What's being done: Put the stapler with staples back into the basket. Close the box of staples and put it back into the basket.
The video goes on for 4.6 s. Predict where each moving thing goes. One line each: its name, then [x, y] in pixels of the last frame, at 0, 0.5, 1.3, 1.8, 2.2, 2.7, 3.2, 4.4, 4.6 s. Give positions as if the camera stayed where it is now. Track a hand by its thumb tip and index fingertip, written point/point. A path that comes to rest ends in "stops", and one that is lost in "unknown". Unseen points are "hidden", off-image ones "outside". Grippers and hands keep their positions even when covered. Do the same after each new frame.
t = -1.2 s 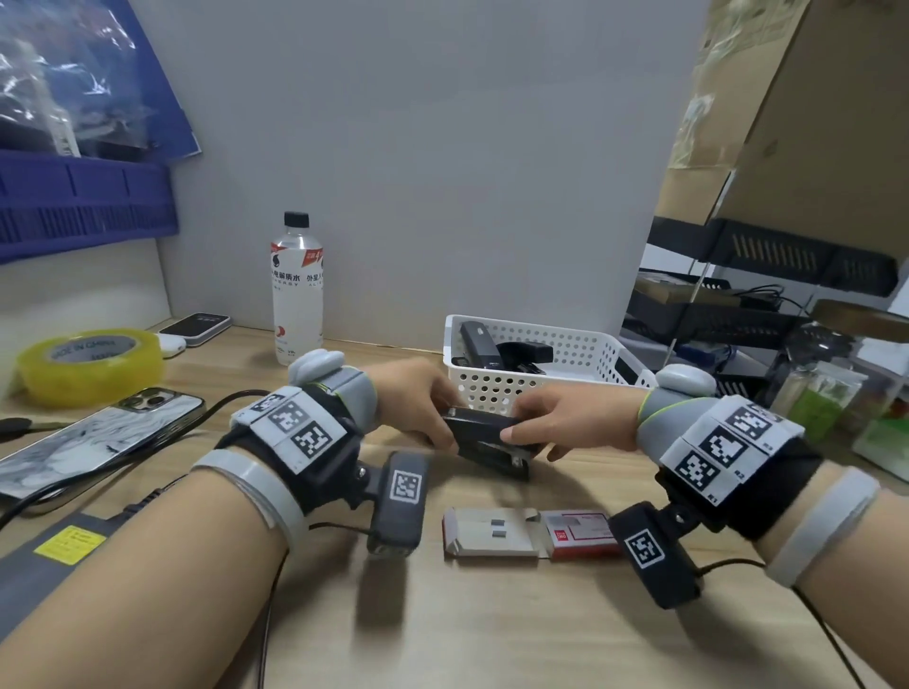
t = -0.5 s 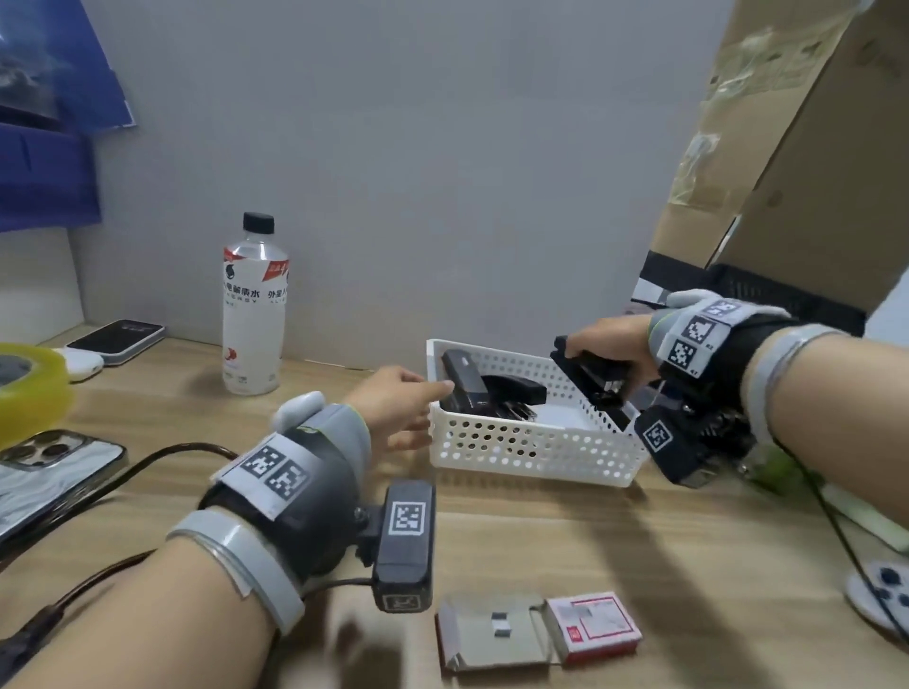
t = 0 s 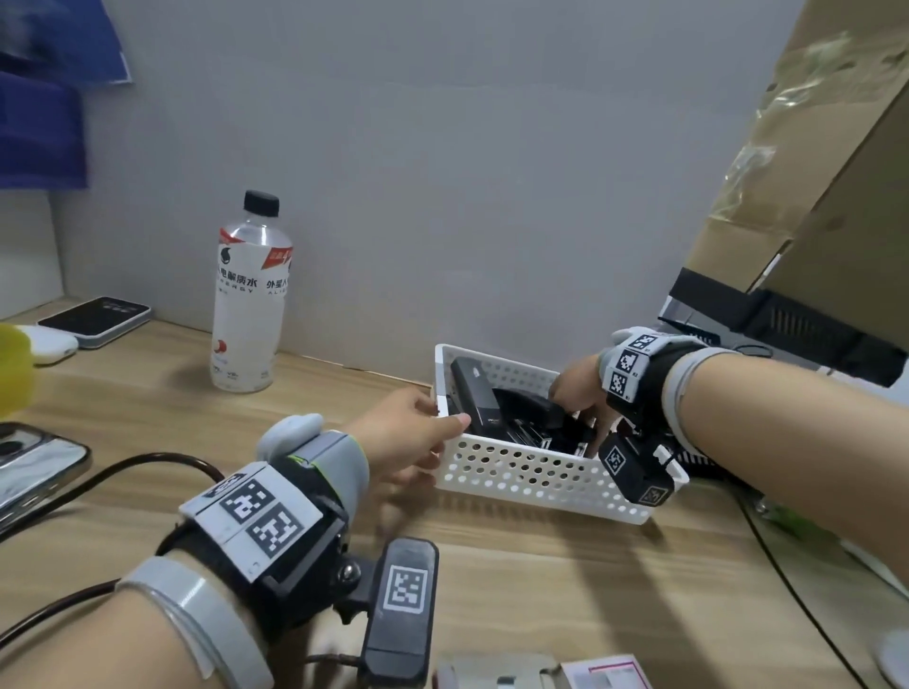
red and white staple box: [604, 675] [604, 675] [605, 674] [552, 560] [543, 534] [537, 523] [542, 526] [534, 511] [534, 510]
grey cardboard staple box tray: [497, 673] [497, 673] [528, 668] [486, 569] [496, 513] [492, 516] [485, 523] [493, 501] [494, 498]
left hand: [467, 414]/[447, 419] [471, 416]/[445, 430] outside/[518, 635] [477, 585]/[479, 544] [475, 539]/[481, 514] [476, 539]/[484, 507] [480, 548]/[485, 516] [474, 511]/[475, 472] [477, 500]/[471, 458]
right hand: [561, 423]/[563, 428] [578, 427]/[578, 431] outside/[593, 647] [584, 598]/[563, 556] [580, 585]/[548, 542] [561, 573]/[545, 532] [560, 563]/[551, 526] [556, 542]/[537, 511] [558, 541]/[538, 510]

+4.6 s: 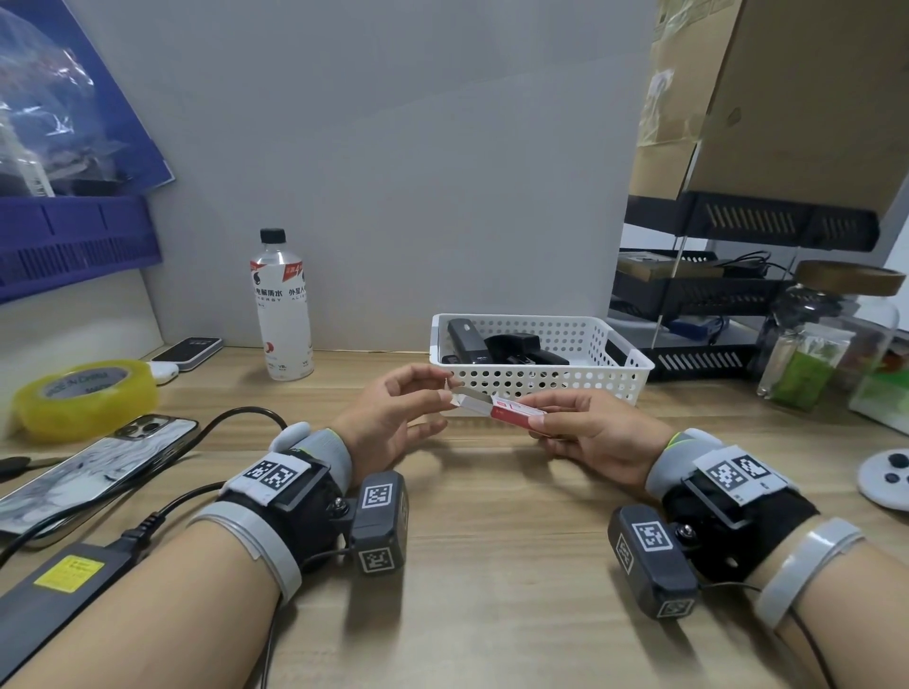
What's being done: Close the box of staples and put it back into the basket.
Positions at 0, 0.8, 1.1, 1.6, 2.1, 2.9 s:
red and white staple box: [517, 413] [511, 416] [511, 422] [512, 424] [510, 422] [572, 334]
left hand: [453, 399]/[450, 376] [479, 417]/[480, 403] [479, 425]/[481, 415] [483, 426]/[480, 419] [485, 421]/[481, 401] [440, 347]/[438, 359]
right hand: [530, 425]/[514, 408] [525, 431]/[509, 413] [525, 433]/[510, 417] [524, 436]/[511, 419] [521, 430]/[507, 418] [582, 332]/[573, 326]

